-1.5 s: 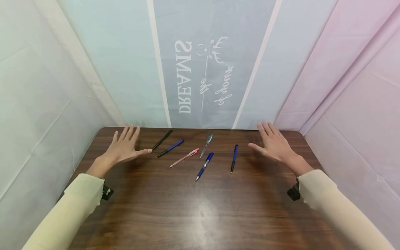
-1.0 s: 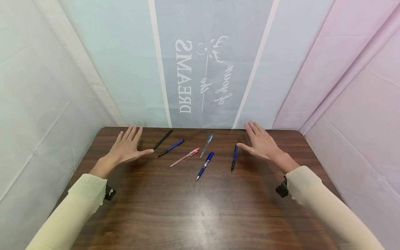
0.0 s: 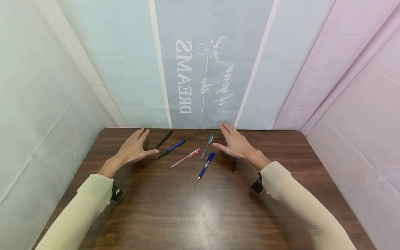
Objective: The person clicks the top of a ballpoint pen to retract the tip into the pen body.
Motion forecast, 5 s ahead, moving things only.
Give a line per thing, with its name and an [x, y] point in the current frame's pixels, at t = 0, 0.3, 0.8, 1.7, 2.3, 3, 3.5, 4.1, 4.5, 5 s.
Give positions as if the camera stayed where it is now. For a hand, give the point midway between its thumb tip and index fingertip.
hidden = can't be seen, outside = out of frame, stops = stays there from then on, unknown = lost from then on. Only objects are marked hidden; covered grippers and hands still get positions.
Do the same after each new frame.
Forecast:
left hand: [154, 140] [154, 141] [156, 143] [159, 142] [159, 142] [160, 143] stops
right hand: [219, 135] [211, 136] [200, 134] [189, 133] [181, 132] [175, 134] [173, 133] stops

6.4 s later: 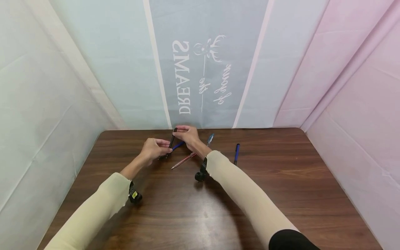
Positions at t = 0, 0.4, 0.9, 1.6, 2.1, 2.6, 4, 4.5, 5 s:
black pen: [171, 142] [175, 146] [178, 148] [182, 150] [183, 151] [183, 154] [173, 154] [166, 158] [159, 162]
left hand: [173, 148] [177, 150] [181, 151] [184, 154] [186, 156] [186, 157] [174, 159] [167, 163] [161, 168]
right hand: [176, 131] [178, 132] [180, 133] [183, 134] [183, 137] [184, 139] [173, 140] [167, 145] [161, 149]

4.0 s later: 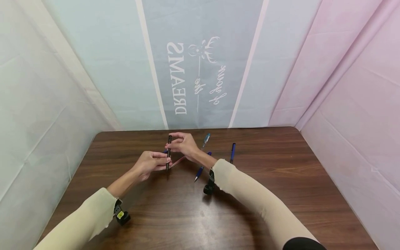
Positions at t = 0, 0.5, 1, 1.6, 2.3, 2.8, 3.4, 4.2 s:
black pen: [169, 154] [162, 158] [156, 162] [151, 170] [149, 174] [148, 176] stops
left hand: [170, 159] [163, 163] [157, 168] [151, 177] [149, 182] [149, 184] [149, 184] [149, 174]
right hand: [169, 140] [163, 145] [157, 150] [152, 158] [151, 162] [151, 164] [152, 165] [161, 158]

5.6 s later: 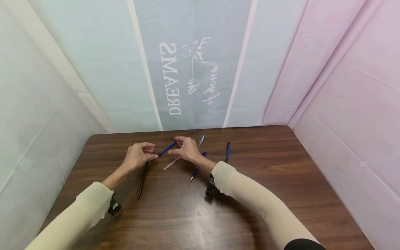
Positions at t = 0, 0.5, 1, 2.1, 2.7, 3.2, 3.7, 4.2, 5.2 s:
blue pen with black grip: [164, 150] [164, 150] [164, 150] [166, 149] [171, 146] [174, 145] [178, 145] [179, 145] [182, 148]
left hand: [157, 152] [159, 151] [163, 152] [163, 153] [171, 149] [175, 147] [177, 148] [180, 149] [184, 150]
right hand: [173, 146] [176, 143] [175, 142] [175, 142] [178, 135] [179, 134] stops

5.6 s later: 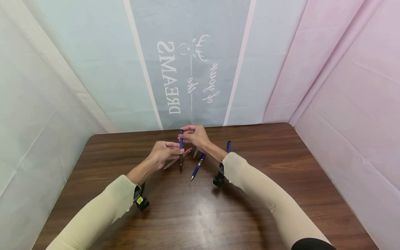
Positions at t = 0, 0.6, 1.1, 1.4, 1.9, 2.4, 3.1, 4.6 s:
blue pen with black grip: [181, 149] [180, 150] [177, 152] [175, 152] [170, 154] [166, 157] [160, 163] [155, 175]
left hand: [184, 149] [183, 151] [180, 153] [178, 154] [172, 157] [167, 161] [163, 167] [157, 181]
right hand: [181, 133] [181, 135] [179, 135] [176, 137] [171, 139] [167, 143] [163, 148] [158, 160]

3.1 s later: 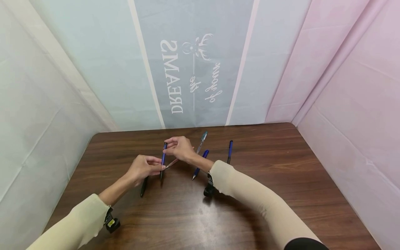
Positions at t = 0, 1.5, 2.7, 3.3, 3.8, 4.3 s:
blue pen with black grip: [163, 162] [158, 174] [158, 175] stops
left hand: [165, 167] [160, 180] [158, 179] [159, 169] [164, 161] [171, 158]
right hand: [165, 148] [161, 159] [160, 160] [166, 155] [173, 151] [180, 150]

